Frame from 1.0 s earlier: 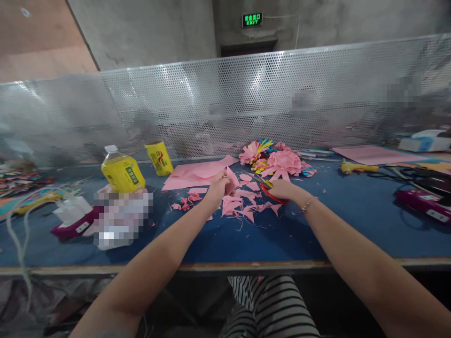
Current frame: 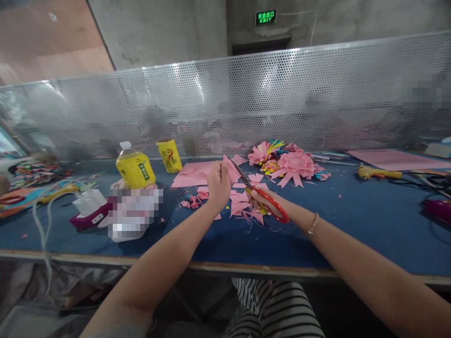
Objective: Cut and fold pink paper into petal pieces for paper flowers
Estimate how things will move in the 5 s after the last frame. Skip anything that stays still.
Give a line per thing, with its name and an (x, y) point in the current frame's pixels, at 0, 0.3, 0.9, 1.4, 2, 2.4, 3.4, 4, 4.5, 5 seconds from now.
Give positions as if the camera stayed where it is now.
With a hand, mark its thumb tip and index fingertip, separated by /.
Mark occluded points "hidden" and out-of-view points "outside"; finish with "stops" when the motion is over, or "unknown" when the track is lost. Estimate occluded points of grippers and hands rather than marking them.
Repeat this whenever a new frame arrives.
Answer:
scissors with red and yellow handles: (255, 190) (255, 190) (254, 189) (252, 189) (253, 188) (253, 188) (252, 189) (251, 187) (266, 176) (278, 172)
small folded pink paper piece: (231, 171) (230, 170) (231, 171) (230, 171) (234, 172) (233, 172) (234, 173) (234, 173) (241, 181) (253, 185)
left hand: (224, 163)/(227, 172) (223, 162)/(226, 172) (225, 163)/(227, 173) (224, 163)/(227, 170) (227, 164)/(229, 176) (227, 165)/(229, 176) (228, 165)/(229, 176) (229, 166)/(229, 177) (239, 174)/(242, 178) (246, 183)/(250, 177)
right hand: (249, 192)/(251, 199) (249, 190)/(254, 199) (247, 192)/(253, 200) (245, 193)/(251, 201) (250, 189)/(253, 203) (246, 190)/(254, 201) (244, 190)/(253, 202) (244, 190)/(253, 205) (256, 181)/(261, 185) (257, 182)/(267, 182)

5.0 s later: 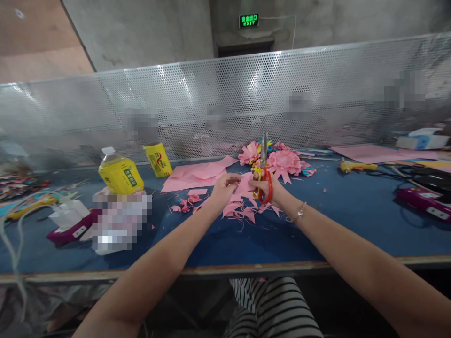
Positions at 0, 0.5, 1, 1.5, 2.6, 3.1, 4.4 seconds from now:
scissors with red and yellow handles: (264, 172) (259, 172) (251, 185) stops
small folded pink paper piece: (243, 185) (231, 171) (223, 165) (226, 164) stops
left hand: (236, 183)/(240, 178) (233, 175)/(231, 179) (221, 169)/(220, 174) (224, 170)/(223, 173) stops
right hand: (247, 182)/(257, 181) (248, 178)/(256, 180) (242, 187)/(246, 191) (240, 189)/(245, 193) (242, 188)/(244, 195) stops

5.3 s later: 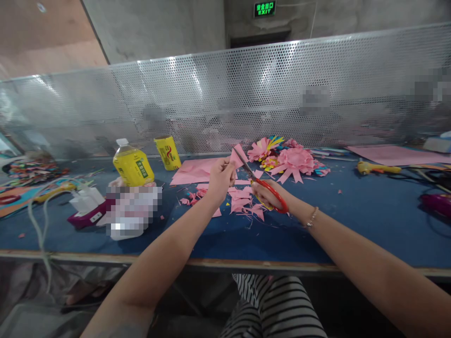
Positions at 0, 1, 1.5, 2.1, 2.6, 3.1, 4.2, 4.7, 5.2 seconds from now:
scissors with red and yellow handles: (256, 180) (259, 180) (260, 181) (258, 181) (258, 180) (261, 181) (260, 179) (269, 181) (277, 194)
small folded pink paper piece: (238, 158) (241, 159) (242, 161) (241, 161) (241, 161) (243, 163) (243, 164) (242, 167) (251, 178)
left hand: (235, 161)/(234, 166) (240, 165)/(234, 171) (240, 166)/(234, 172) (240, 166)/(234, 171) (239, 165)/(234, 171) (241, 167)/(236, 172) (242, 169)/(237, 173) (242, 168)/(237, 174) (246, 176)/(247, 181)
right hand: (252, 182)/(256, 195) (252, 179)/(256, 194) (250, 179)/(254, 193) (250, 180)/(254, 194) (250, 180)/(256, 194) (252, 178)/(256, 195) (251, 178)/(256, 194) (257, 178)/(261, 184) (259, 179)/(258, 182)

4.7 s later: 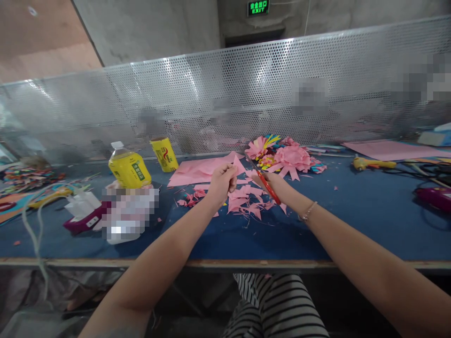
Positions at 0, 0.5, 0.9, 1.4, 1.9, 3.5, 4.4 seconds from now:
scissors with red and yellow handles: (263, 180) (266, 192) stops
small folded pink paper piece: (237, 166) (247, 177) (252, 178) (253, 178) (249, 178) (240, 174) (238, 174)
left hand: (238, 168)/(233, 174) (243, 176)/(244, 180) (247, 181)/(248, 180) (255, 184)/(253, 189) (251, 185)/(250, 178) (243, 175)/(237, 179) (240, 174)/(233, 179)
right hand: (254, 177)/(258, 183) (256, 178)/(255, 181) (251, 183)/(263, 186) (251, 189)/(263, 189) (253, 182)/(253, 176) (271, 286)/(266, 279) (273, 271)/(268, 266)

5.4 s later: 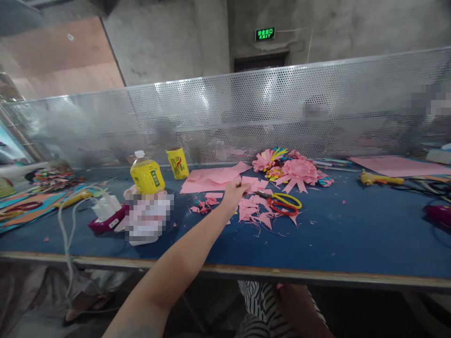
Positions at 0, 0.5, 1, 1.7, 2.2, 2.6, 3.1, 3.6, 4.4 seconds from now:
small folded pink paper piece: (249, 185) (249, 184) (250, 185) (257, 189) stops
right hand: (278, 286)/(274, 283) (279, 281)/(275, 274) (280, 292)/(271, 303) (259, 189)/(260, 184) (259, 191)/(263, 190) (262, 191)/(262, 188) (263, 186)/(261, 182) (261, 188)/(260, 184) (261, 190)/(259, 185)

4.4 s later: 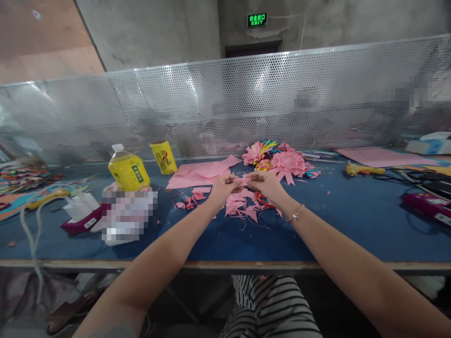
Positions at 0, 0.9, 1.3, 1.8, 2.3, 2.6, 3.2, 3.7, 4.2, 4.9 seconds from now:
right hand: (247, 183)/(246, 178) (257, 176)/(258, 180) (248, 181)/(248, 183) (252, 177)/(254, 182) (249, 181)/(248, 179) (245, 184)/(242, 186) (245, 186)/(251, 187) (246, 188)/(251, 182) (246, 187)/(250, 181) (246, 189)/(254, 185)

